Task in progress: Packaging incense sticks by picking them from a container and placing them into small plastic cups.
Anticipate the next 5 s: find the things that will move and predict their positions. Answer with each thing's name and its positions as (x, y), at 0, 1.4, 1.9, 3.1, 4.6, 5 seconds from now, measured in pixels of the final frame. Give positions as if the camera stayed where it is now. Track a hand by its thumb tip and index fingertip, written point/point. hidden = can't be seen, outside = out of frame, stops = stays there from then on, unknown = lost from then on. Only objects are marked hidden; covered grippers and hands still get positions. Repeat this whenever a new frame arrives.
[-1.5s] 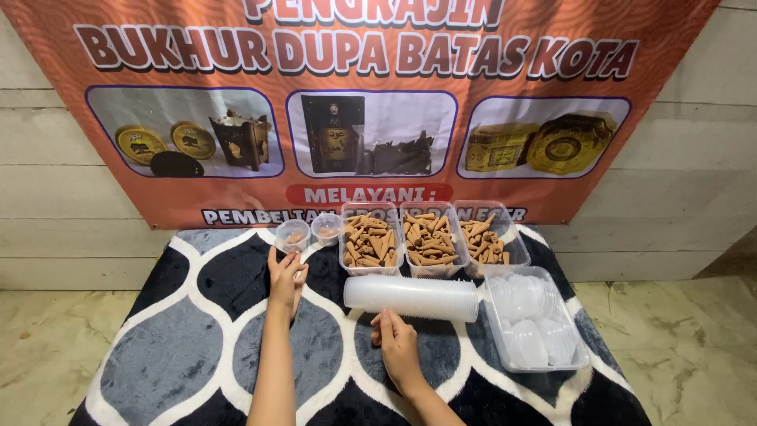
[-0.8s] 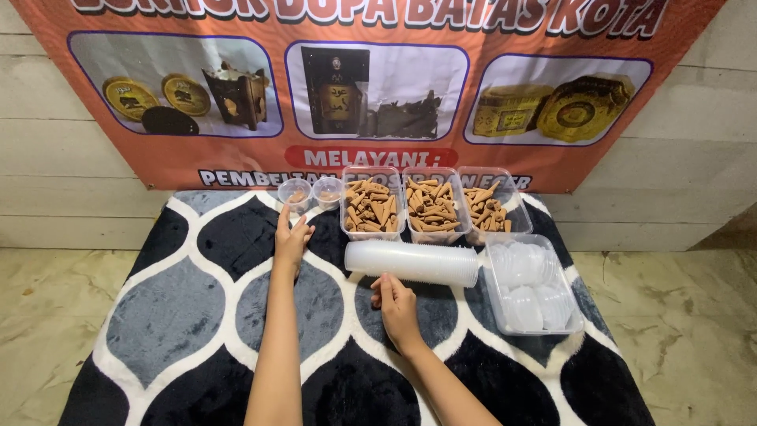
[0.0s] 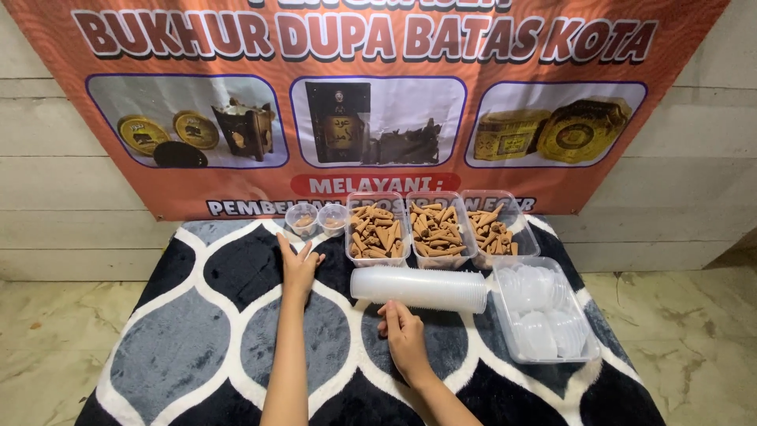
small clear plastic cup: hidden (360, 285) (346, 288) (340, 299) stops
brown incense cone: hidden hidden hidden hidden (389, 242) (360, 276)
left hand: (313, 255)/(277, 233) (366, 300)/(363, 271) (357, 306)/(342, 272) (353, 318)/(335, 287) stops
right hand: (388, 305)/(376, 318) (377, 319)/(375, 288) (380, 318)/(382, 288) (377, 316)/(379, 290) (352, 268)/(379, 255) (341, 320)/(354, 283)

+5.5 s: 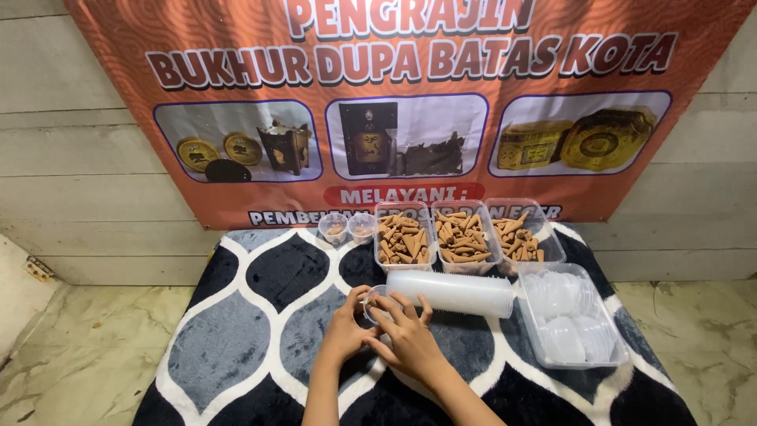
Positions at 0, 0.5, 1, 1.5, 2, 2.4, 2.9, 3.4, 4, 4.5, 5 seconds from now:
long stack of clear plastic cups: (451, 293) (453, 294) (450, 294) (464, 291) stops
small clear plastic cup: (371, 305) (388, 308) (389, 308) (404, 314) (397, 309) (401, 314) (402, 315) (400, 313) (403, 313) (400, 311) (383, 301)
brown incense cone: (371, 303) (384, 317) (388, 318) (402, 324) (394, 320) (397, 323) (398, 325) (395, 323) (398, 323) (396, 322) (379, 311)
left hand: (381, 327)/(375, 293) (400, 333)/(383, 294) (402, 333)/(387, 296) (416, 340)/(400, 300) (408, 334)/(389, 297) (411, 337)/(395, 299) (412, 339)/(396, 301) (411, 336)/(394, 298) (412, 337)/(397, 300) (410, 335)/(395, 298) (394, 322)/(378, 291)
right hand: (365, 339)/(370, 309) (405, 303)/(410, 293) (464, 273)/(471, 262) (443, 274)/(442, 265) (412, 271)/(415, 262) (407, 265)/(414, 259) (408, 264)/(414, 262) (403, 270)/(411, 264) (397, 273)/(410, 266) (396, 276)/(416, 256) (390, 287)/(394, 300)

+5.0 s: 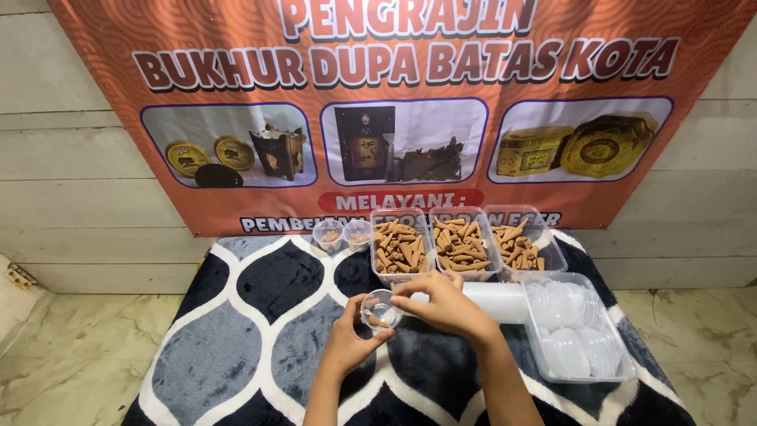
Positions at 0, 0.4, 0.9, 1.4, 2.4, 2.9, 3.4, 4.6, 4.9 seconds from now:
small clear plastic cup: (381, 311) (377, 310) (382, 313) (394, 327) (397, 331) (392, 325) (387, 320) stops
brown incense cone: (395, 293) (381, 308) (389, 315) hidden hidden hidden hidden hidden hidden
left hand: (392, 333)/(376, 301) (395, 334)/(376, 302) (394, 336)/(376, 304) (404, 351)/(389, 313) (407, 357)/(391, 314) (399, 349)/(386, 310) (396, 344)/(381, 307) stops
right hand: (389, 298)/(393, 311) (378, 316)/(385, 327) (409, 270)/(405, 263) (382, 278)/(389, 269) (380, 285)/(391, 285) (389, 281)/(396, 279) (397, 276)/(400, 276) (395, 281)/(397, 282) (417, 267)/(411, 258)

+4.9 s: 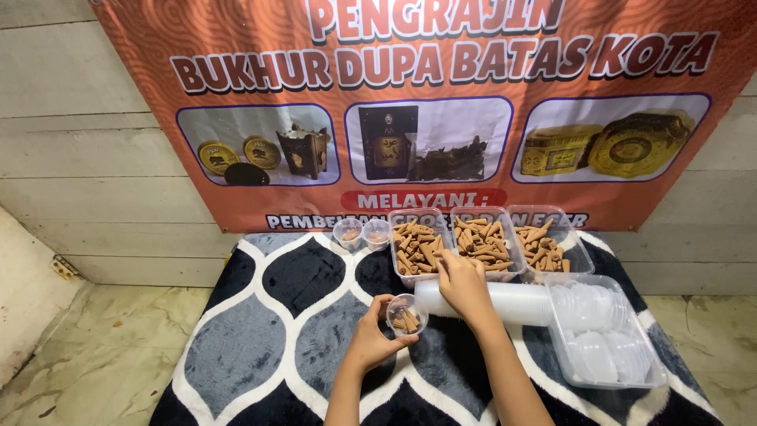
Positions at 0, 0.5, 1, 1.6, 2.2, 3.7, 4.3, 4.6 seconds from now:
brown incense cone: hidden hidden hidden hidden (427, 270) (406, 314) hidden hidden
right hand: (439, 266)/(433, 256) (410, 284)/(423, 269) (409, 284)/(433, 273) (406, 286)/(427, 252) (415, 279)/(424, 264) (408, 317)/(401, 309) (426, 271)/(425, 272) (417, 276)/(425, 268)

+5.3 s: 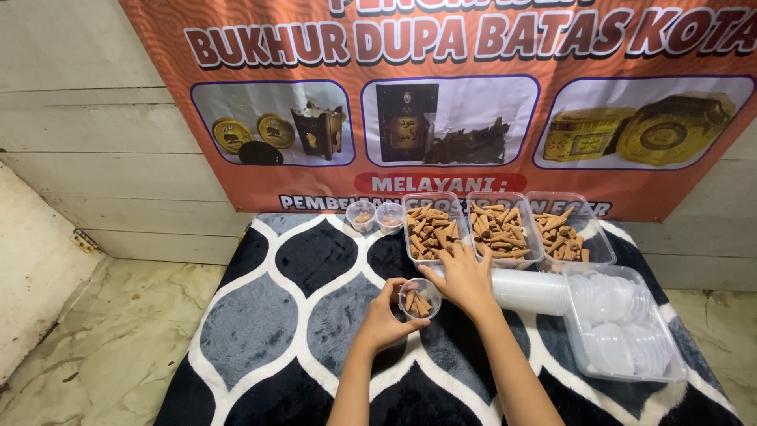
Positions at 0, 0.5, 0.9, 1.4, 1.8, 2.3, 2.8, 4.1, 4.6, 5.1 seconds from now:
brown incense cone: hidden hidden hidden hidden hidden hidden (442, 256) (405, 291) hidden hidden
left hand: (429, 326)/(410, 286) (428, 327)/(409, 286) (428, 323)/(411, 287) (428, 321)/(410, 287) (429, 321)/(411, 288) (428, 320)/(411, 287) (428, 319)/(410, 286) (423, 312)/(404, 281) stops
right hand: (421, 267)/(438, 260) (422, 266)/(439, 256) (420, 265)/(438, 261) (419, 263)/(440, 261) (418, 264)/(439, 261) (418, 264)/(439, 259) (418, 263)/(440, 263) (401, 279)/(422, 310) (557, 268)/(545, 265) (599, 285)/(604, 284)

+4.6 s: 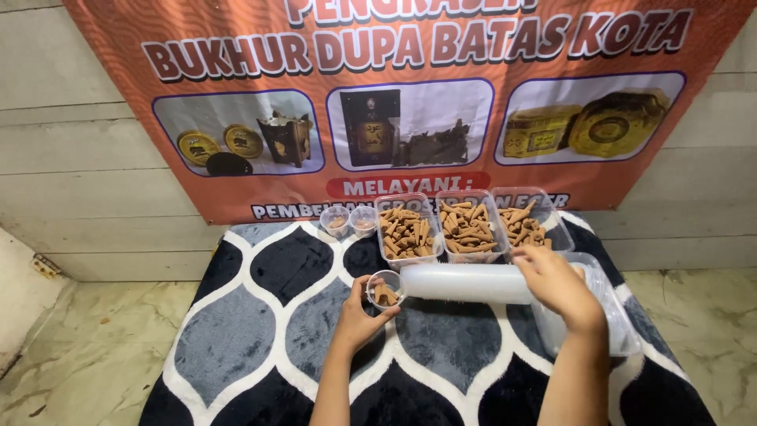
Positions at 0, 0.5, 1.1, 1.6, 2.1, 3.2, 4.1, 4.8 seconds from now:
small clear plastic cup: (384, 291) (385, 290) (385, 290) (381, 287) (388, 291) (406, 306) (401, 309) (398, 308)
round clear plastic lid: hidden hidden (557, 267) (532, 237) (397, 286) (406, 301) (401, 303) (398, 304)
left hand: (398, 309)/(378, 280) (398, 310)/(378, 280) (398, 310)/(378, 281) (396, 306)/(373, 276) (404, 311)/(376, 276) (396, 298)/(405, 283) (395, 292)/(400, 288) (393, 290)/(399, 290)
right hand: (520, 258)/(509, 256) (561, 271)/(566, 270) (545, 261)/(550, 270) (546, 236)/(545, 236) (406, 267)/(409, 267) (424, 297)/(415, 286) (408, 293)/(397, 286) (406, 292)/(396, 287)

